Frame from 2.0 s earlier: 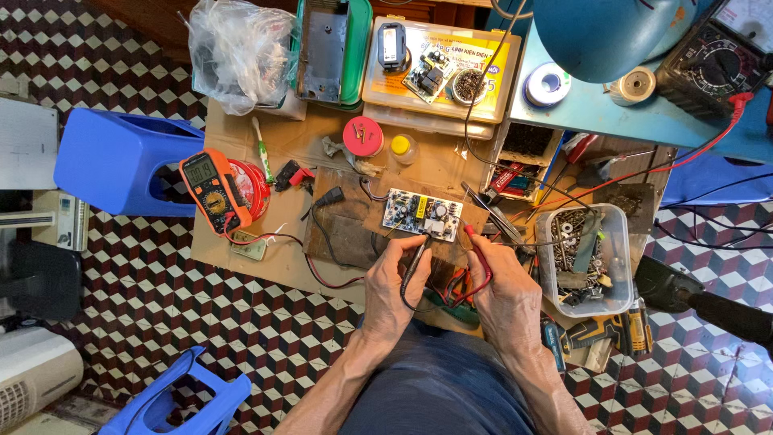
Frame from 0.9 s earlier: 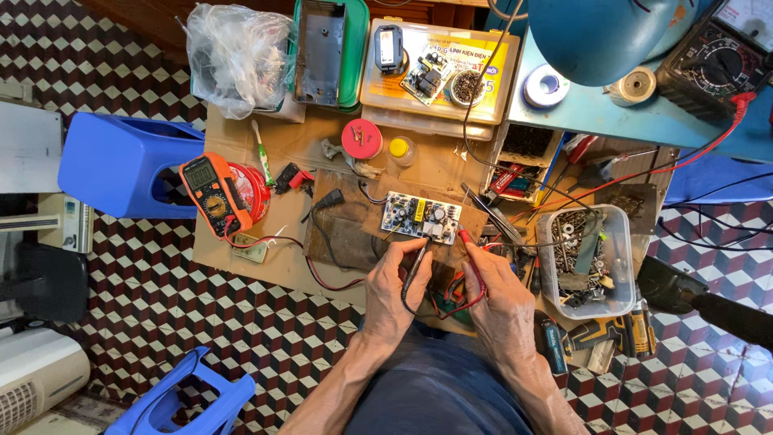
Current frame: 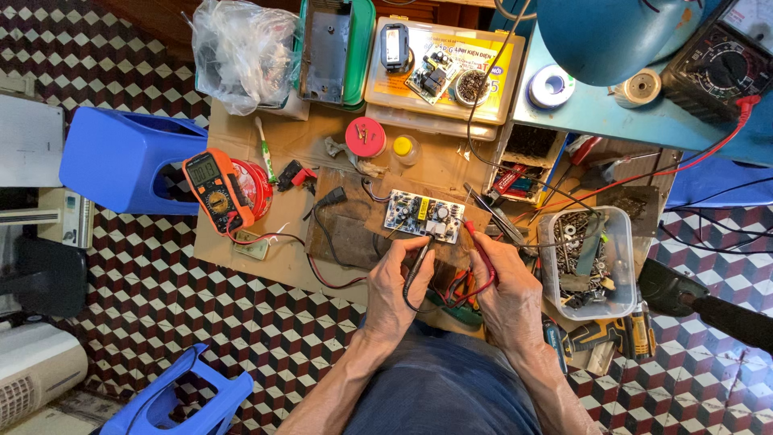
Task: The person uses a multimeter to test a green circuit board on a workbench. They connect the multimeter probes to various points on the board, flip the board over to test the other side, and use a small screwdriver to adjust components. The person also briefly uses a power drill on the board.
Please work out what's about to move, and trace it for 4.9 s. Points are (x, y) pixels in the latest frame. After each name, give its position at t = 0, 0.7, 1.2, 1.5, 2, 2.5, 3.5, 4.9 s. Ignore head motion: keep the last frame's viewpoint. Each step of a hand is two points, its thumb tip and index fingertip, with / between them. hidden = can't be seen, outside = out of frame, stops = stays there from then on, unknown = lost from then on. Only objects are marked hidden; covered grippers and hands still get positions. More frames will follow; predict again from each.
black multimeter probe: (418, 261) (419, 261) (418, 260) (418, 260) (418, 260) (418, 260) (418, 239) (433, 191)
left hand: (432, 256)/(425, 242) (431, 257)/(422, 243) (430, 256)/(423, 243) (430, 257)/(423, 244) (430, 257)/(423, 244) (431, 257)/(422, 242) (434, 234)/(430, 218) (461, 193)/(441, 195)

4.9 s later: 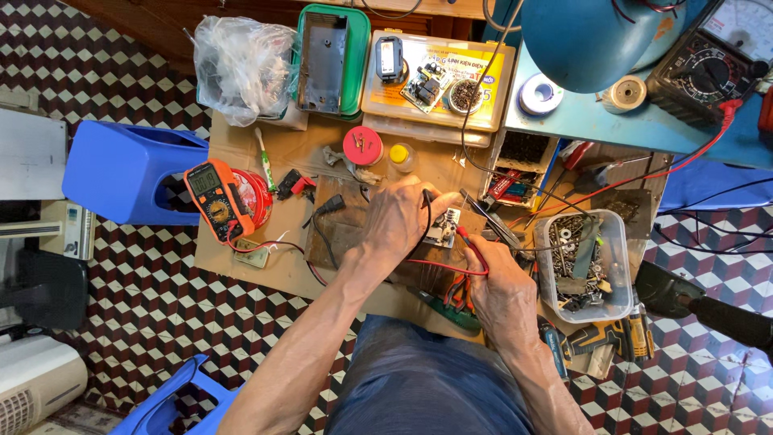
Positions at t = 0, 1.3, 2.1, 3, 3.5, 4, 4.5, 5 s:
black multimeter probe: (428, 198) (440, 193) (441, 193) (446, 185) (458, 179) (461, 178) (461, 177) (453, 179)
red multimeter probe: (472, 247) (471, 244) (473, 244) (478, 230) (499, 222) (502, 219) (500, 219) (468, 231)
left hand: (455, 200)/(436, 202) (461, 196)/(430, 203) (465, 198)/(435, 200) (459, 191)/(438, 195) (466, 187)/(449, 190) (463, 186)/(451, 190) (462, 187)/(450, 192) (458, 189)/(461, 186)
right hand: (469, 254)/(472, 237) (468, 254)/(474, 236) (471, 253)/(475, 236) (478, 242)/(481, 226) (496, 228)/(493, 218) (497, 226)/(497, 216) (498, 227)/(496, 216) (469, 241)/(471, 229)

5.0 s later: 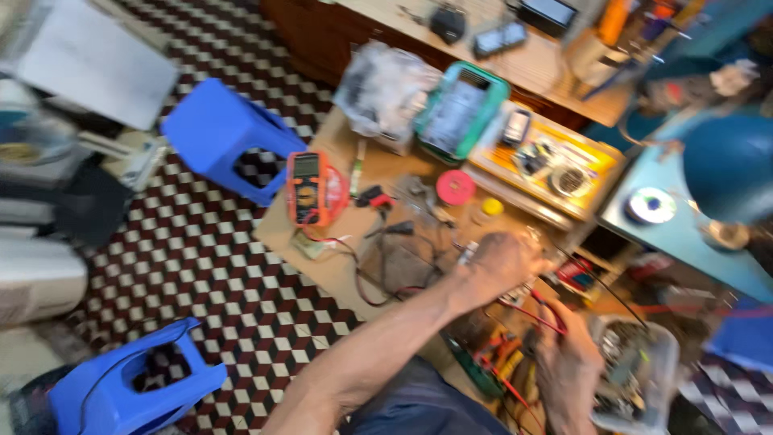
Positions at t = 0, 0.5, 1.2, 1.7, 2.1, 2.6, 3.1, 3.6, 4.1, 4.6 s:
black multimeter probe: (545, 259) (541, 257) (540, 258) (533, 250) (550, 248) (552, 251) (553, 252) (551, 251) (533, 269) (304, 249)
red multimeter probe: (547, 309) (563, 317) (567, 317) (561, 308) (565, 310) (564, 312) (565, 313) (567, 311) (568, 315) (413, 329)
left hand: (550, 268)/(550, 267) (558, 270)/(525, 265) (562, 270)/(527, 269) (552, 263)/(522, 260) (564, 260)/(540, 256) (564, 265)/(538, 258) (565, 265)/(538, 261) (564, 264)/(536, 262) (549, 268)/(532, 263) (308, 231)/(308, 228)
right hand: (546, 319)/(550, 308) (561, 322)/(567, 311) (564, 320)/(571, 311) (561, 313)/(567, 304) (562, 310)/(568, 306) (560, 312)/(566, 308) (561, 315)/(565, 309) (565, 311)/(567, 307) (570, 323)/(576, 310) (416, 352)/(410, 327)

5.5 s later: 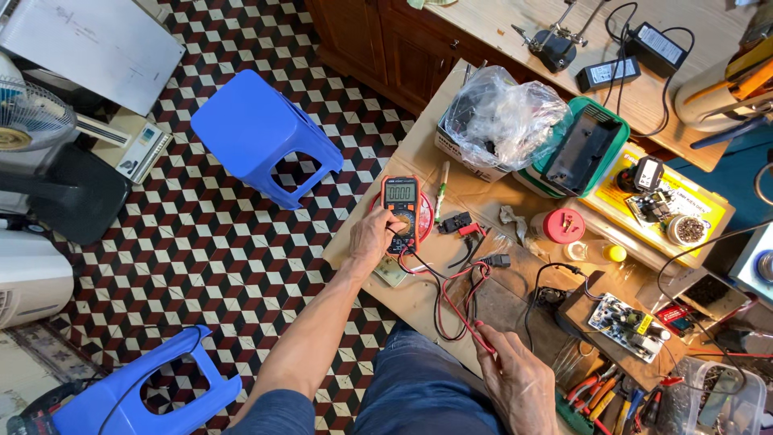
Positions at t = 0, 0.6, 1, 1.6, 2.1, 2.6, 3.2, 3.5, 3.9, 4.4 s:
black multimeter probe: (413, 237) (426, 207) (642, 324) (692, 309) (695, 312) (684, 304) (682, 303) (679, 301) (674, 295) (677, 291)
red multimeter probe: (482, 340) outside outside (750, 376) (722, 361) stops
orange digital multimeter: (400, 214) (421, 219) (415, 209) stops
left hand: (403, 225)/(392, 223) (456, 170)/(463, 212) (635, 252)/(646, 319) (712, 322)/(706, 310) (710, 319)/(700, 309) (700, 313)/(690, 304) (699, 313)/(689, 302) (698, 313)/(686, 304) (691, 305)/(680, 298) (691, 306)/(677, 297)
right hand: (478, 342)/(481, 327) outside outside (747, 383)/(751, 369) (722, 367)/(723, 354) stops

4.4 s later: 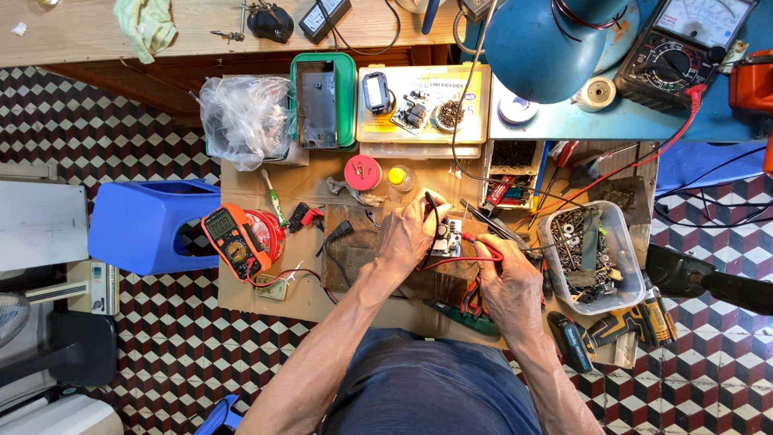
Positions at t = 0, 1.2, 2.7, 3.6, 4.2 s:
red multimeter probe: (481, 244) (495, 237) (485, 246) stops
right hand: (479, 248)/(483, 236) (494, 241)/(498, 234) (486, 249)/(487, 238) stops

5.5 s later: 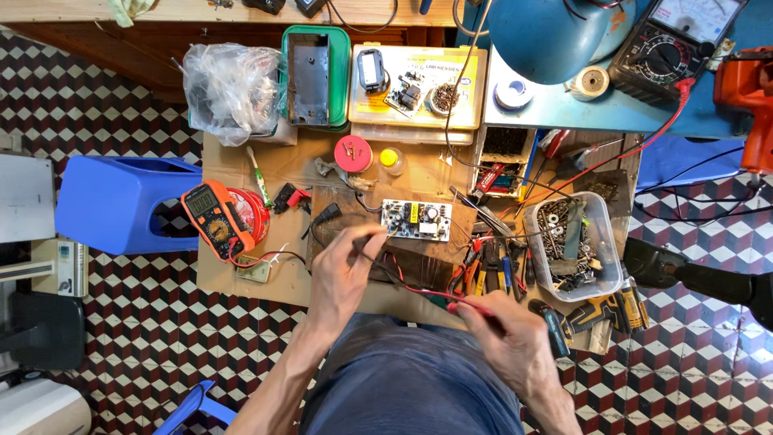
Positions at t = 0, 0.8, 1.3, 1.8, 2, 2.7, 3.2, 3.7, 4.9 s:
black multimeter probe: (366, 254) (367, 277) (352, 266) (365, 266) (365, 266) (365, 266) hidden hidden hidden
red multimeter probe: (473, 307) (459, 344) (471, 301) hidden hidden hidden hidden hidden hidden
pair of red and black analog meter probes: hidden hidden hidden (487, 242) (488, 234) (492, 237) (493, 232) stops
left hand: (379, 240)/(378, 228) (368, 276)/(368, 269) (353, 268)/(345, 263) (341, 309)/(327, 294) (354, 323)/(339, 311) (368, 284)/(357, 270) (350, 234)/(344, 223) (355, 217)/(360, 194) (407, 233)/(406, 204)
right hand: (466, 312)/(463, 303) (445, 348)/(451, 342) (486, 305)/(485, 289) (482, 255)/(487, 235) (487, 259)/(487, 252) (499, 258)/(497, 257) (504, 255)/(499, 252) stops

